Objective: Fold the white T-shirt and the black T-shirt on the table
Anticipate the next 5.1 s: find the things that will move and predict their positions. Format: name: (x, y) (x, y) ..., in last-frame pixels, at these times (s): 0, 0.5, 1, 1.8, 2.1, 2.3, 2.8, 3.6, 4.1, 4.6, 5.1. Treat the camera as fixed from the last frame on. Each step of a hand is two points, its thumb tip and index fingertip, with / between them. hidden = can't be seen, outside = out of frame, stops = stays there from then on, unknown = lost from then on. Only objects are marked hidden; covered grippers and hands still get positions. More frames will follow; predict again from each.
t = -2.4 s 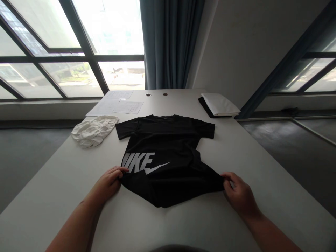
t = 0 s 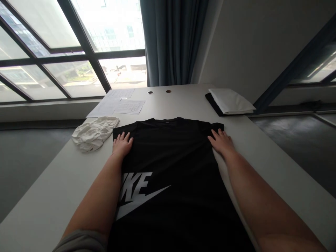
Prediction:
black Nike T-shirt: (171, 172) (171, 168) (174, 161) (177, 172) (176, 172) (174, 171) (175, 169) (166, 170) (171, 167) (168, 166) (166, 165)
left hand: (132, 138)/(128, 133) (127, 139)/(123, 133) (128, 136)/(125, 131) (130, 140)/(127, 135) (129, 134)/(127, 130) (129, 134)/(127, 130) (126, 130)/(124, 124) (149, 145)/(154, 133) (138, 146)/(136, 141) (133, 142)/(134, 140) (137, 145)/(141, 142)
right hand: (208, 135)/(212, 130) (208, 131)/(212, 126) (214, 125)/(217, 119) (209, 145)/(207, 138) (188, 138)/(188, 130) (145, 146)/(145, 137) (135, 151)/(136, 142) (159, 130)/(155, 126) (150, 139)/(151, 133) (145, 134)/(147, 128) (146, 134)/(147, 129)

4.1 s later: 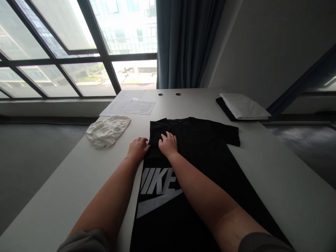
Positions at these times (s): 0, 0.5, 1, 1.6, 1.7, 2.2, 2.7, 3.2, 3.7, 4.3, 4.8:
black Nike T-shirt: (188, 168) (184, 167) (183, 166) (186, 166) (186, 166) (188, 166) (190, 170) (197, 174) (197, 174) (177, 169) (188, 165)
left hand: (148, 146)/(147, 141) (144, 141)/(145, 140) (148, 145)/(152, 143) (150, 147)/(149, 139) (150, 148)/(148, 139) (152, 175)/(152, 160) (152, 191)/(154, 170) (150, 189)/(153, 171) (134, 184)/(139, 170) (213, 155)/(209, 145) (218, 160)/(216, 151)
right hand: (160, 140)/(162, 134) (156, 135)/(158, 129) (157, 135)/(158, 130) (154, 137)/(156, 130) (155, 137)/(156, 129) (156, 136)/(157, 130) (167, 141)/(167, 133) (207, 169)/(200, 157) (206, 151)/(201, 147) (223, 133)/(223, 132) (226, 130)/(222, 128)

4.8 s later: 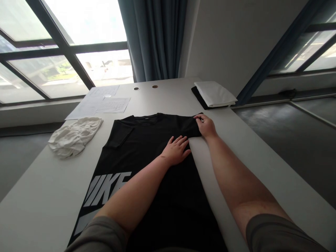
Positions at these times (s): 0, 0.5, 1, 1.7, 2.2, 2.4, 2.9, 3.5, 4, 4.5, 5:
black Nike T-shirt: (147, 165) (148, 166) (148, 167) (150, 164) (151, 158) (152, 159) (153, 161) stops
left hand: (190, 150)/(189, 141) (191, 154)/(193, 144) (198, 169)/(198, 156) (152, 152)/(151, 141) (154, 143)/(152, 134) (155, 145)/(153, 135) (140, 128)/(133, 123) (136, 124)/(132, 119) (126, 123)/(120, 120) (134, 123)/(126, 118) (129, 129)/(124, 121)
right hand: (197, 119)/(194, 118) (184, 123)/(181, 111) (175, 126)/(169, 120) (176, 130)/(176, 123) (183, 123)/(181, 119) (176, 132)/(172, 125) (168, 146)/(163, 135) (178, 129)/(177, 124) (177, 131)/(177, 123) (177, 131)/(177, 124) (192, 125)/(190, 119)

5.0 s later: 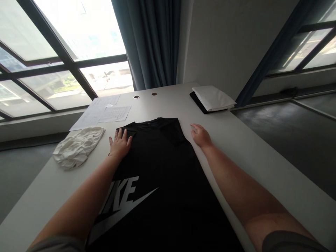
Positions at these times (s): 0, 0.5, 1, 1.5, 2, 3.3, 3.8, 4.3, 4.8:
black Nike T-shirt: (155, 169) (153, 171) (153, 171) (152, 174) (153, 174) (158, 169) (161, 167) (161, 166) (157, 167)
left hand: (130, 137)/(126, 130) (111, 202)/(109, 185) (109, 206)/(106, 187) (96, 220)/(98, 220) (89, 246)/(93, 235) outside (134, 229)/(138, 205) (142, 234)/(139, 205) (122, 226)/(126, 207)
right hand: (192, 130)/(190, 124) (191, 153)/(190, 141) (200, 196)/(193, 177) (158, 172)/(155, 166) (109, 143)/(112, 141) (139, 128)/(139, 128) (138, 135)/(141, 127) (138, 134)/(140, 126) (184, 138)/(182, 132)

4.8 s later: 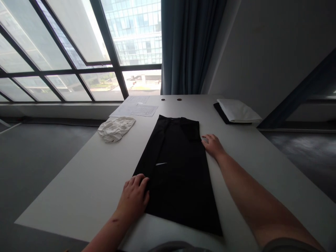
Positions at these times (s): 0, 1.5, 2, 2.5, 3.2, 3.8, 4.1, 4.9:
black Nike T-shirt: (176, 157) (174, 158) (171, 157) (167, 155) (167, 154) (170, 142) stops
left hand: (145, 190)/(148, 179) (212, 217)/(216, 212) (194, 211)/(197, 211) (149, 206)/(160, 205) (162, 202)/(170, 184) (174, 177)/(174, 165) (158, 196)/(160, 184) (163, 188)/(163, 187)
right hand: (203, 140)/(201, 135) (197, 128)/(195, 125) (194, 121)/(191, 121) (174, 124)/(176, 121) (180, 135)/(179, 132) (184, 163)/(181, 153) (180, 190)/(172, 176) (173, 183)/(172, 185)

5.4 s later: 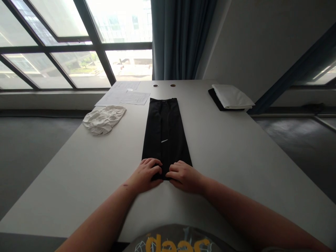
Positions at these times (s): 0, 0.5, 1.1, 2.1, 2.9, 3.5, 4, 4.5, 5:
black Nike T-shirt: (165, 131) (165, 131) (166, 131) (167, 140) (167, 137) (167, 136) (167, 137) (166, 139) (167, 140)
left hand: (160, 180)/(160, 175) (162, 177)/(162, 175) (138, 175)/(149, 170) (144, 166)/(147, 163) (149, 147)/(149, 147) (146, 149)/(146, 138) (144, 164)/(147, 155) (139, 169)/(142, 163) (139, 166)/(143, 165)
right hand: (170, 179)/(168, 178) (170, 179)/(168, 177) (194, 169)/(182, 166) (193, 167)/(189, 167) (185, 148)/(183, 145) (187, 148)/(183, 143) (190, 162)/(189, 152) (191, 173)/(185, 163) (190, 168)/(186, 161)

